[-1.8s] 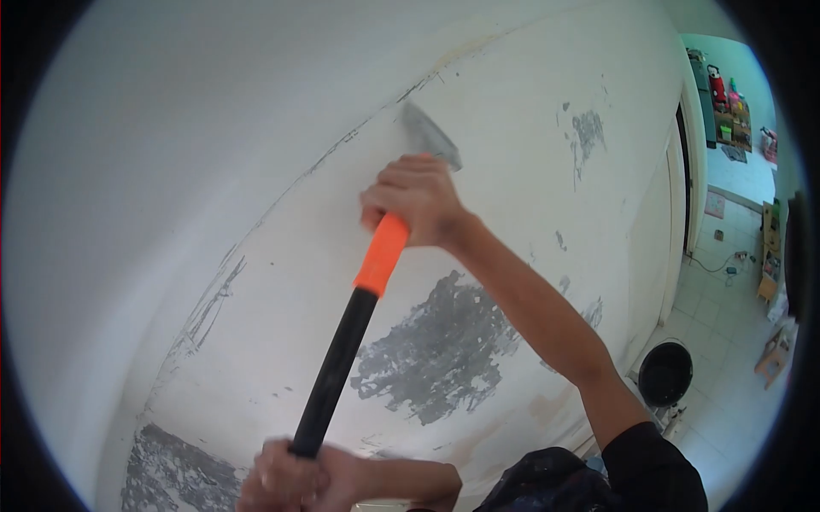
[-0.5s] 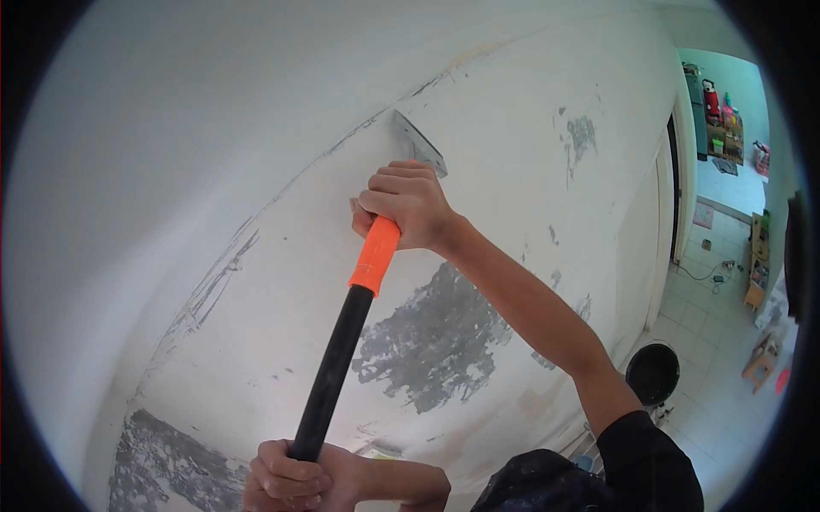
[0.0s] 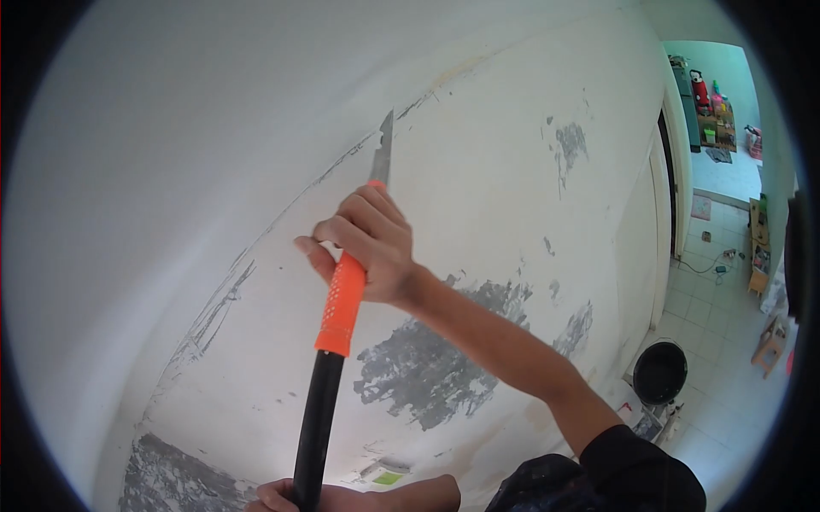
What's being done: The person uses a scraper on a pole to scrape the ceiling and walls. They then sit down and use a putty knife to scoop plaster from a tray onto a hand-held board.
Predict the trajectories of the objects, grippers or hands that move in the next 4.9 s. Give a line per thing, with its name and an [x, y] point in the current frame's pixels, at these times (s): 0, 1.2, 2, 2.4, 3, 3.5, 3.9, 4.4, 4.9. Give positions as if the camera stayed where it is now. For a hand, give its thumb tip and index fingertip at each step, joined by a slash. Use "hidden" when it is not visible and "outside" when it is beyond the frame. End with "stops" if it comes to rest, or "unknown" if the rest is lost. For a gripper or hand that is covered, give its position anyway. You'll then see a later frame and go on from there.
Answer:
long scraper with orange and black handle: [331, 357] [286, 293] [285, 290] [294, 284] [294, 277] [290, 292] [300, 326] [258, 369] [275, 343]
left hand: outside [194, 496]/[236, 488] [200, 484]/[230, 481] [210, 490]/[236, 484] [212, 478]/[234, 480] [227, 486]/[239, 475] outside outside outside/[259, 506]
right hand: [309, 233]/[333, 243] [311, 205]/[319, 200] [310, 204]/[325, 200] [314, 200]/[331, 196] [316, 199]/[330, 193] [321, 200]/[336, 192] [315, 224]/[329, 220] [271, 283]/[278, 276] [290, 248]/[306, 237]

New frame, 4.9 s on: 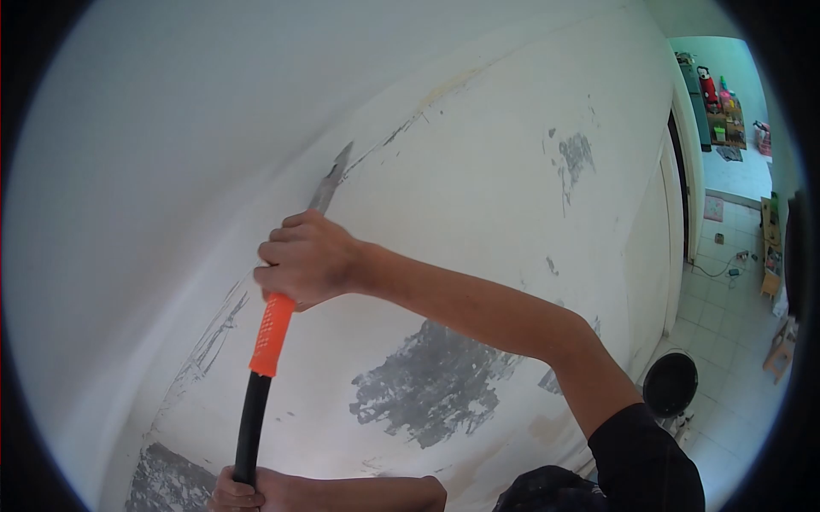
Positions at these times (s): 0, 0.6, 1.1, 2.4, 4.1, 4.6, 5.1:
long scraper with orange and black handle: [260, 379] [274, 350] [273, 351] [294, 343] [537, 446] [605, 427] [651, 407]
left hand: outside [224, 509]/[243, 499] [232, 507]/[244, 503] outside/[269, 501] [590, 407]/[594, 402] unknown
right hand: [276, 285]/[288, 276] [296, 258]/[311, 248] [291, 263]/[307, 254] [313, 246]/[333, 233] [628, 323]/[635, 319] unknown

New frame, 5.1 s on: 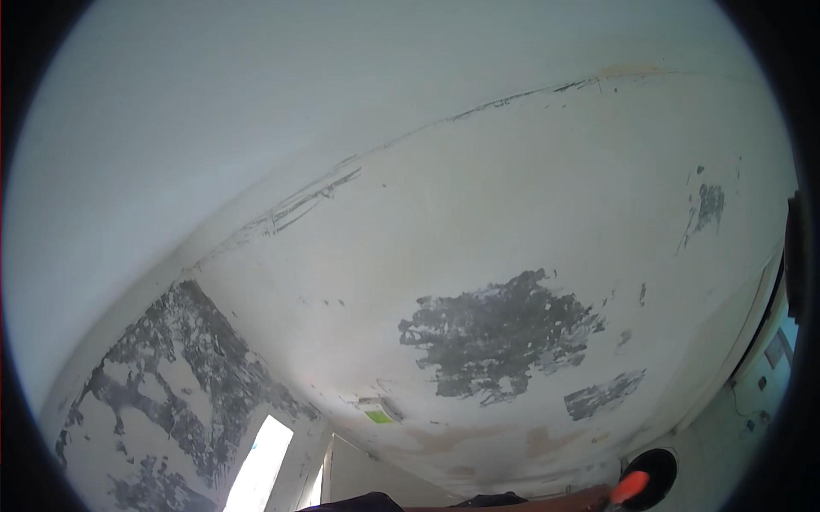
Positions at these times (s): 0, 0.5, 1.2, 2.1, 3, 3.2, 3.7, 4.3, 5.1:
long scraper with orange and black handle: [628, 488] [687, 460] [736, 156] [699, 110] [712, 142] [706, 145] [692, 150] [691, 147] [681, 154]
left hand: outside/[610, 511] [643, 443]/[660, 388] [659, 133]/[654, 124] [614, 100]/[613, 94] [618, 113]/[627, 104] [611, 114]/[621, 107] [601, 124]/[608, 114] [601, 119]/[609, 109] [582, 130]/[590, 122]
right hand: [589, 509]/[591, 508] [667, 416]/[655, 410] [767, 146]/[768, 161] [738, 100]/[737, 108] [755, 139]/[751, 149] [754, 143]/[749, 150] [745, 146]/[739, 152] [748, 147]/[741, 153] [742, 153]/[734, 163]

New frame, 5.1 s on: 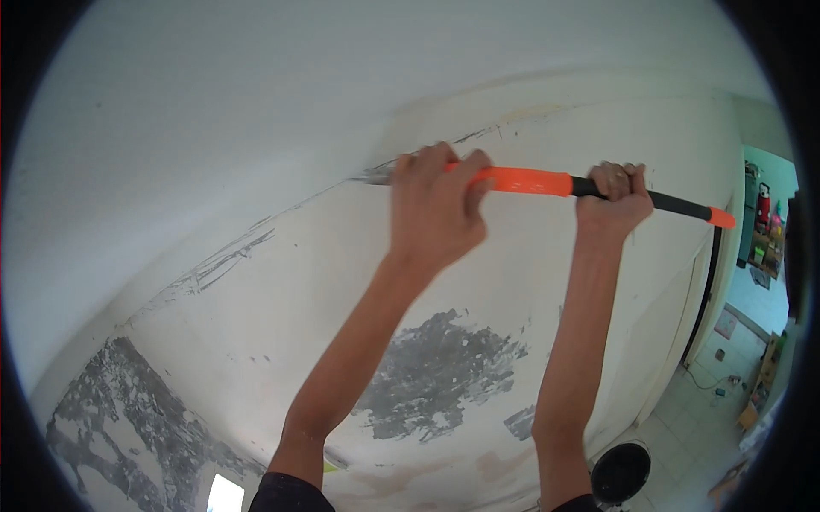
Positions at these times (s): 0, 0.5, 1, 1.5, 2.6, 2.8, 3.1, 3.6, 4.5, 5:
long scraper with orange and black handle: [575, 186] [595, 189] [597, 191] [592, 188] [594, 207] [620, 215] [607, 201] [438, 338] [552, 481] outside
left hand: [473, 180]/[481, 172] [492, 177]/[494, 173] [489, 181]/[490, 175] [477, 177]/[482, 172] [482, 195]/[489, 185] [521, 192]/[524, 187] [497, 192]/[497, 177] [333, 360]/[330, 339] [401, 491]/[415, 483] unknown
right hand: [644, 170]/[634, 181] [646, 173]/[639, 183] [645, 176]/[638, 187] [635, 169]/[629, 180] [639, 189]/[632, 203] [656, 203]/[651, 215] [646, 188]/[641, 200] [505, 283]/[496, 316] [632, 439]/[620, 459] unknown

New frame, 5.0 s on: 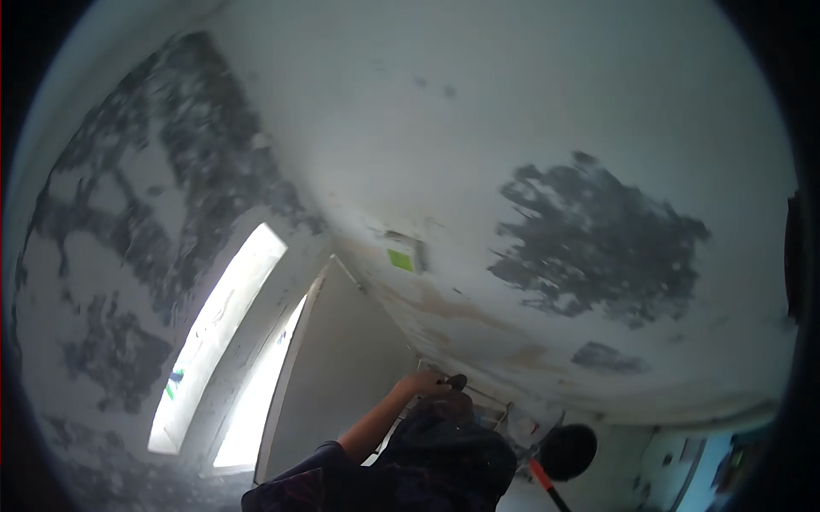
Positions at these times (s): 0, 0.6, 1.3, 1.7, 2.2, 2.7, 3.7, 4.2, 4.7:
long scraper with orange and black handle: [540, 474] [512, 484] [517, 472] [522, 464] [527, 461] [534, 453] stops
small putty knife: hidden hidden [475, 467] [475, 467] [475, 467] [475, 467] [483, 469] [477, 479] [452, 491]

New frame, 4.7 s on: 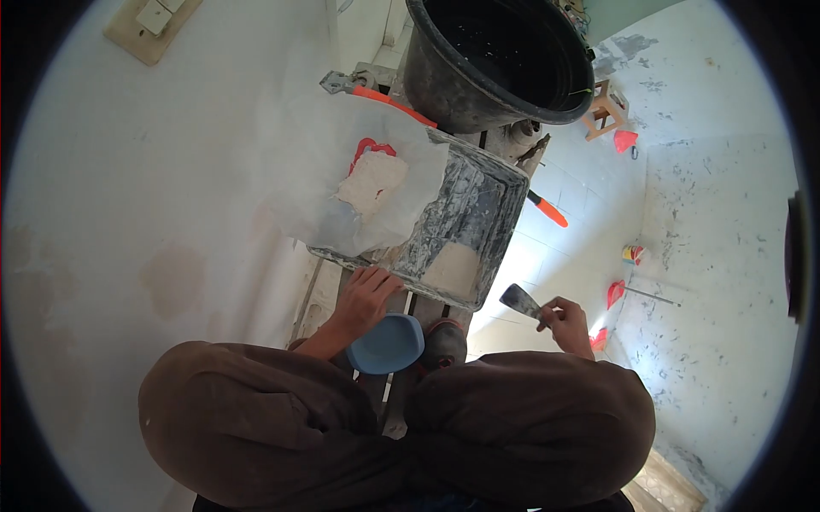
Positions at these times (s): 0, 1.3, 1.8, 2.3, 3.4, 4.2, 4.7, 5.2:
small putty knife: [532, 308] [465, 271] [510, 239] [555, 260] [483, 223] [476, 257] [537, 269] [488, 275]
rectangular hand-held plastering board: hidden hidden hidden hidden [405, 235] [401, 249] [424, 268] [447, 261]
left hand: [394, 291]/[396, 287] [396, 295]/[398, 286] [396, 295]/[397, 286] [397, 295]/[397, 287] [393, 260]/[381, 239] [386, 267]/[380, 267] [404, 290]/[420, 276] [414, 259]/[450, 270]
right hand: [546, 308]/[541, 314] [487, 285]/[480, 270] [527, 254]/[525, 245] [570, 256]/[563, 263] [503, 220]/[494, 213] [493, 248]/[484, 244] [554, 277]/[550, 258] [496, 278]/[503, 284]

